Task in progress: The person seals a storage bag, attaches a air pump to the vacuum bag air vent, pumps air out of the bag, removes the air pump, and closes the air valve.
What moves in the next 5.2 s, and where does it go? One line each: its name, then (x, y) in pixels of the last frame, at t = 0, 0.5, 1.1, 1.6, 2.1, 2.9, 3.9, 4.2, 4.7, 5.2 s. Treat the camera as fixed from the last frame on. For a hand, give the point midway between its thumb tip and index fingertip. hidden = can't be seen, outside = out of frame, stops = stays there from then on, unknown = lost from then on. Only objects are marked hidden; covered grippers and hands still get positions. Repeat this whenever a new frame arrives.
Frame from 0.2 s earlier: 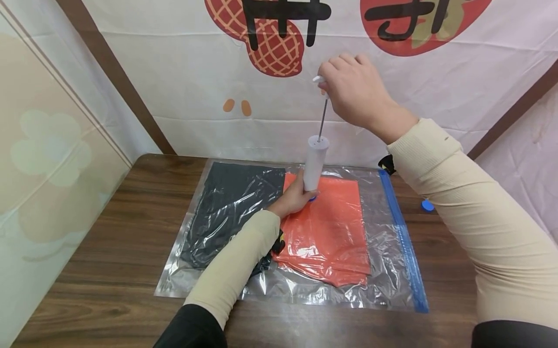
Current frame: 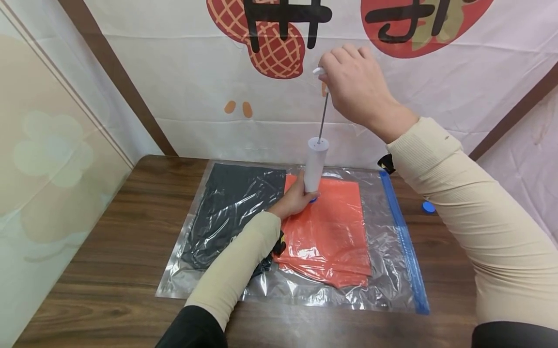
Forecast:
right hand: (311, 71) (316, 48) (309, 81) (304, 128) (302, 135) (306, 119) (309, 95) (306, 109) (303, 135) (305, 131)

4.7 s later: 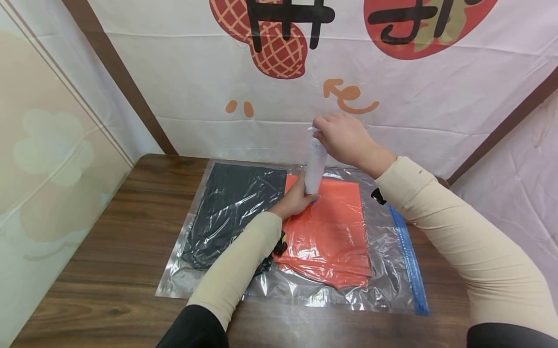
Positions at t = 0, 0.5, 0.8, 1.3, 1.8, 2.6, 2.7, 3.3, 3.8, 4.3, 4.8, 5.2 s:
left hand: (304, 181) (304, 181) (305, 180) (306, 180) (295, 172) stops
right hand: (304, 136) (306, 132) (304, 153) (304, 156) (305, 156) (305, 156) (305, 157) (311, 157) (308, 160) (309, 159) (311, 164) (306, 163)

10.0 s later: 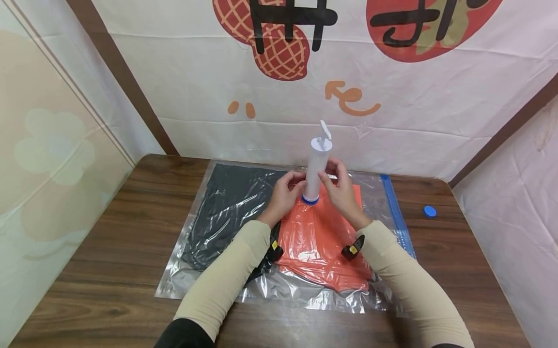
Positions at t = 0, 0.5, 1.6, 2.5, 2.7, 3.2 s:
white hand air pump: (316, 167) (319, 167) (319, 164) (317, 167) (312, 168) (280, 165)
left hand: (295, 178) (302, 178) (302, 176) (302, 181) (297, 181) (265, 178)
right hand: (311, 165) (306, 165) (309, 162) (308, 162) (307, 161) (316, 208)

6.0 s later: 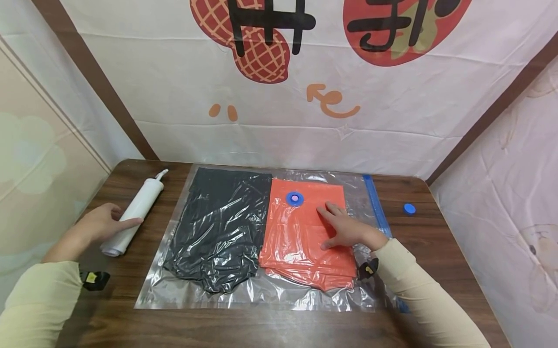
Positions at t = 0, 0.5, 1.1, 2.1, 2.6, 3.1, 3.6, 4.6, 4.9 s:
blue valve cap: (410, 208) (410, 208) (410, 208) (410, 208) (410, 208) (409, 206) (410, 206) (349, 184) (318, 189)
right hand: (308, 226) (307, 226) (308, 226) (321, 206) (390, 185) (400, 204) (398, 207) (336, 186) (305, 191)

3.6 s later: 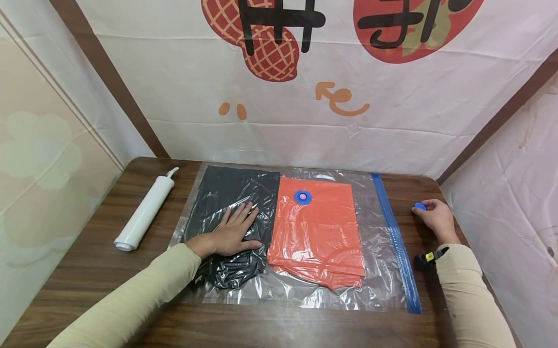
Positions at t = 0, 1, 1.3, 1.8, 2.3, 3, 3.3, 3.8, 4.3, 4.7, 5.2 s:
blue valve cap: (420, 206) (358, 183) (326, 188) (305, 194) stops
right hand: (408, 206) (344, 184) (313, 189) (290, 195) stops

